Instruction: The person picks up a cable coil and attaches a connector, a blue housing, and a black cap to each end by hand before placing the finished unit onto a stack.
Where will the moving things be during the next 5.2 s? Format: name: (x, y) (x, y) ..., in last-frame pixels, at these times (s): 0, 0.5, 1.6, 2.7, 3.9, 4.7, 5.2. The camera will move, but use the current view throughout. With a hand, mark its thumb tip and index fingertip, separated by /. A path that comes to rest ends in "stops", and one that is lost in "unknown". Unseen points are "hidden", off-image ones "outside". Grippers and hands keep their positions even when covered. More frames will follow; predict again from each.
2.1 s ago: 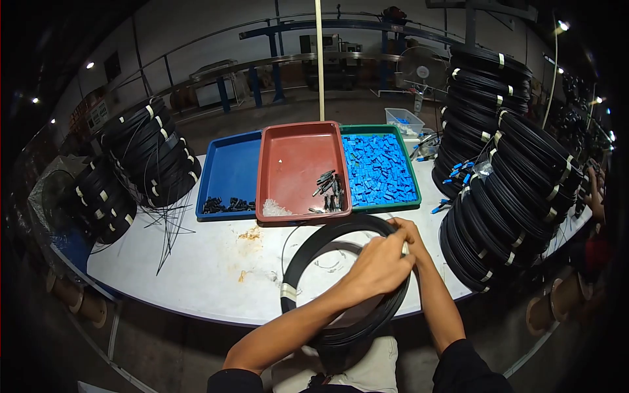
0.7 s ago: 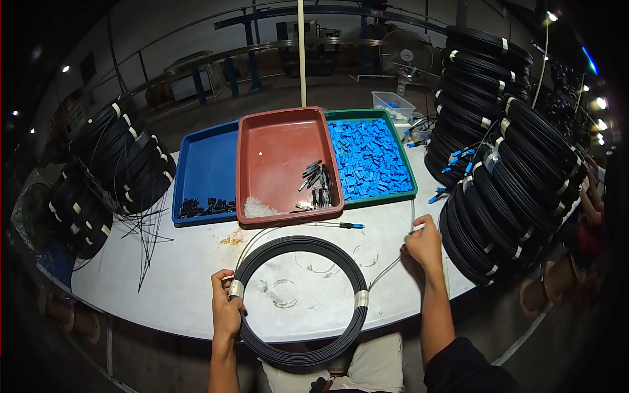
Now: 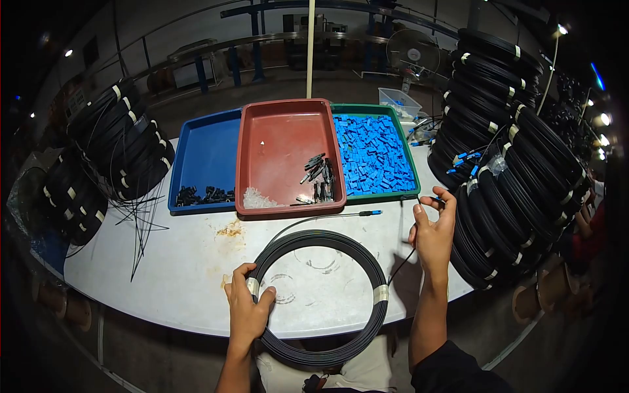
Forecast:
black cable coil with blue connectors: (317, 297) (330, 299) (332, 296) (335, 279) (579, 132) (559, 137) (561, 133)
left hand: (271, 294)/(253, 268) (285, 281)/(254, 254) (269, 250)/(278, 241) (278, 280)/(267, 244) (540, 104)/(522, 80) (525, 108)/(510, 91) (529, 101)/(509, 84)
right hand: (416, 207)/(433, 190) (397, 201)/(393, 190) (383, 241)/(372, 230) (377, 265)/(388, 236) (599, 163)/(597, 139) (576, 155)/(573, 140) (578, 149)/(574, 140)

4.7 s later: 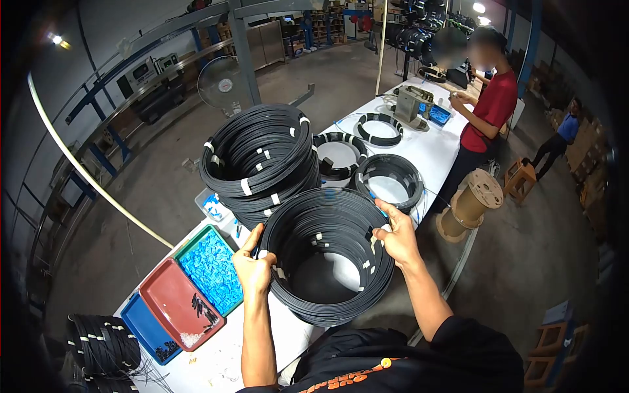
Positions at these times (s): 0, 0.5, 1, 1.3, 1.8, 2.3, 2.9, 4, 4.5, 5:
left hand: (271, 261)/(261, 228) (272, 255)/(256, 225) (272, 273)/(255, 246) (271, 271)/(256, 247) (258, 268)/(259, 246) (276, 293)/(277, 280) (246, 309)/(248, 293) outside/(186, 391) outside outside
right hand: (373, 232)/(376, 201) (372, 230)/(377, 202) (390, 231)/(378, 214) (387, 232)/(377, 216) (398, 227)/(380, 214) (395, 249)/(377, 240) (417, 230)/(398, 211) (205, 371)/(207, 372) outside (97, 388)/(93, 373)

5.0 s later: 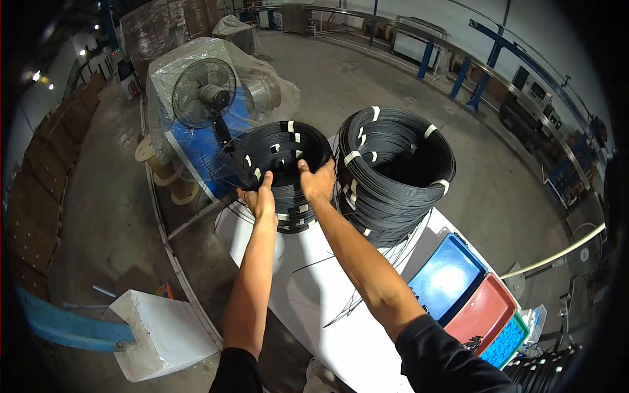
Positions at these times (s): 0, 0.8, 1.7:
black taped cable coil: (282, 155) (281, 215) (387, 388)
left hand: (269, 173)/(241, 186) (259, 269)/(249, 248) outside/(356, 385)
right hand: (302, 166)/(333, 160) (323, 230)/(346, 194) outside/(429, 385)

